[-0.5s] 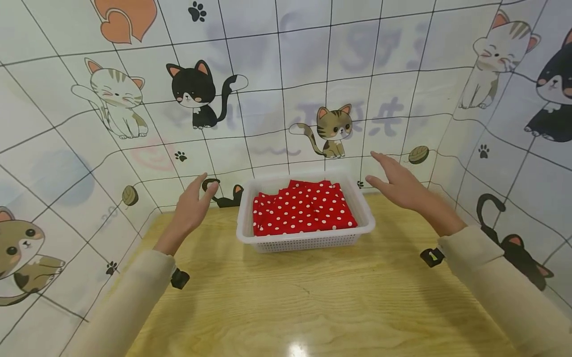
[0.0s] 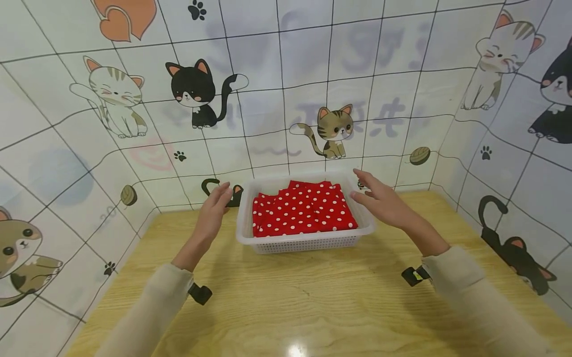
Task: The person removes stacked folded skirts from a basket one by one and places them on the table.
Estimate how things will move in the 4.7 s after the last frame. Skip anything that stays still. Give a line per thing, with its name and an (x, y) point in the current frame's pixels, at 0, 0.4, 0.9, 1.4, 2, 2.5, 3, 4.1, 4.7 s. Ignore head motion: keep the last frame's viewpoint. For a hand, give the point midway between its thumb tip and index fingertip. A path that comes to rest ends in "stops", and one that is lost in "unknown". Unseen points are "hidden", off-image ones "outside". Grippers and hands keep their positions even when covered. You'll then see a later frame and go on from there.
red polka-dot skirt: (303, 211) (303, 211) (303, 211) (303, 210) (302, 210) (301, 209) (303, 206) (304, 205) (289, 207)
left hand: (234, 187) (251, 188) (265, 192) (272, 199) (279, 200) (280, 205) (281, 203) (273, 201) (256, 204)
right hand: (356, 182) (344, 191) (340, 195) (340, 194) (329, 197) (331, 197) (334, 192) (341, 188) (329, 192)

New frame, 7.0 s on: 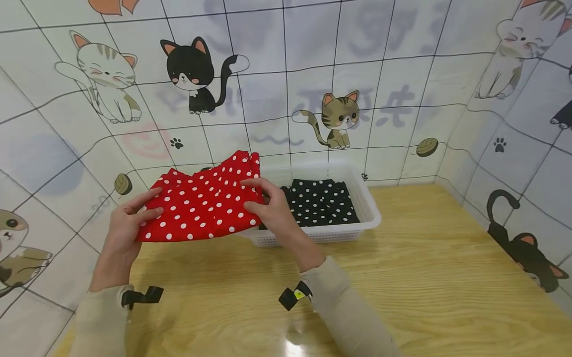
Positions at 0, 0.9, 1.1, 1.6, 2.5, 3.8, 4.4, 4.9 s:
red polka-dot skirt: (205, 201) (178, 216) (178, 219) (181, 233) (188, 231) stops
left hand: (161, 194) (140, 205) (140, 208) (146, 218) (153, 230) (150, 238) (149, 234) (146, 239)
right hand: (246, 193) (213, 218) (212, 222) (212, 234) (214, 246) (222, 242) (220, 243) (221, 247)

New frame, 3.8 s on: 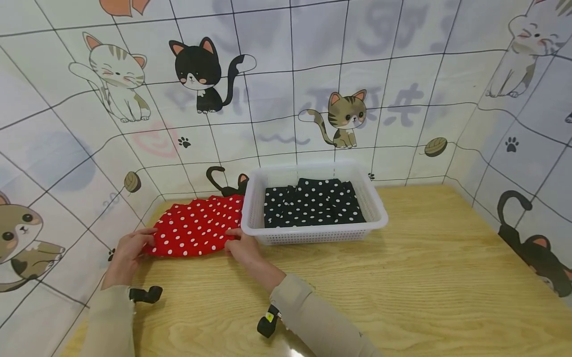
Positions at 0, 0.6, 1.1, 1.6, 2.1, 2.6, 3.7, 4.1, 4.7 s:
left hand: (158, 235) (157, 231) (154, 237) (151, 237) (156, 212) (179, 190) (273, 184) (285, 198) (285, 197)
right hand: (228, 240) (226, 241) (227, 245) (221, 248) (205, 226) (278, 188) (350, 184) (343, 191) (345, 191)

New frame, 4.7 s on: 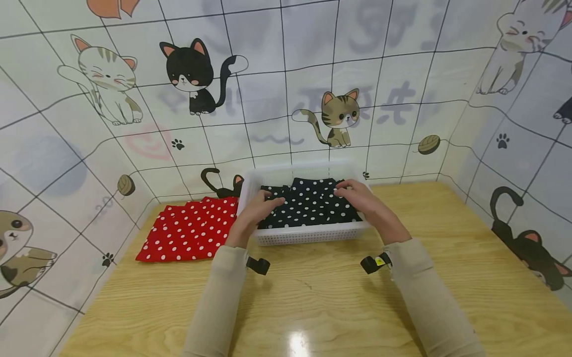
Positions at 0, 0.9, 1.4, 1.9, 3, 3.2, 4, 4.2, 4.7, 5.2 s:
black polka-dot skirt: (308, 205) (307, 205) (308, 206) (307, 206) (304, 189) (302, 183) (299, 171) (300, 171) (304, 172) (307, 171)
left hand: (280, 197) (279, 195) (281, 194) (282, 198) (277, 182) (276, 178) (266, 169) (267, 169) (270, 170) (271, 172)
right hand: (340, 190) (337, 190) (336, 192) (332, 198) (336, 181) (338, 176) (341, 162) (342, 161) (345, 160) (348, 160)

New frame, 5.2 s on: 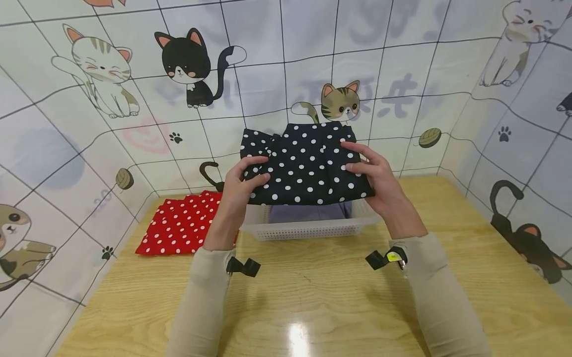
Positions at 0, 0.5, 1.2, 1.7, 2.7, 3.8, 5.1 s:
black polka-dot skirt: (306, 166) (304, 169) (304, 171) (306, 173) (306, 173) (309, 175) (314, 178)
right hand: (347, 155) (345, 157) (343, 160) (345, 162) (345, 162) (348, 163) (352, 165)

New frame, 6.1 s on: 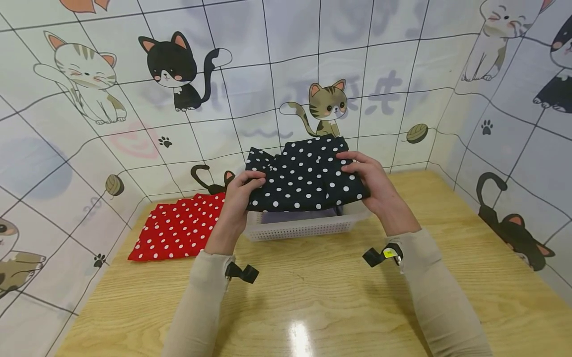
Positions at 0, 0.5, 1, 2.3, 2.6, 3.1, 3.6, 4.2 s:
left hand: (267, 177) (269, 177) (269, 177) (271, 179) (272, 180) (274, 182) stops

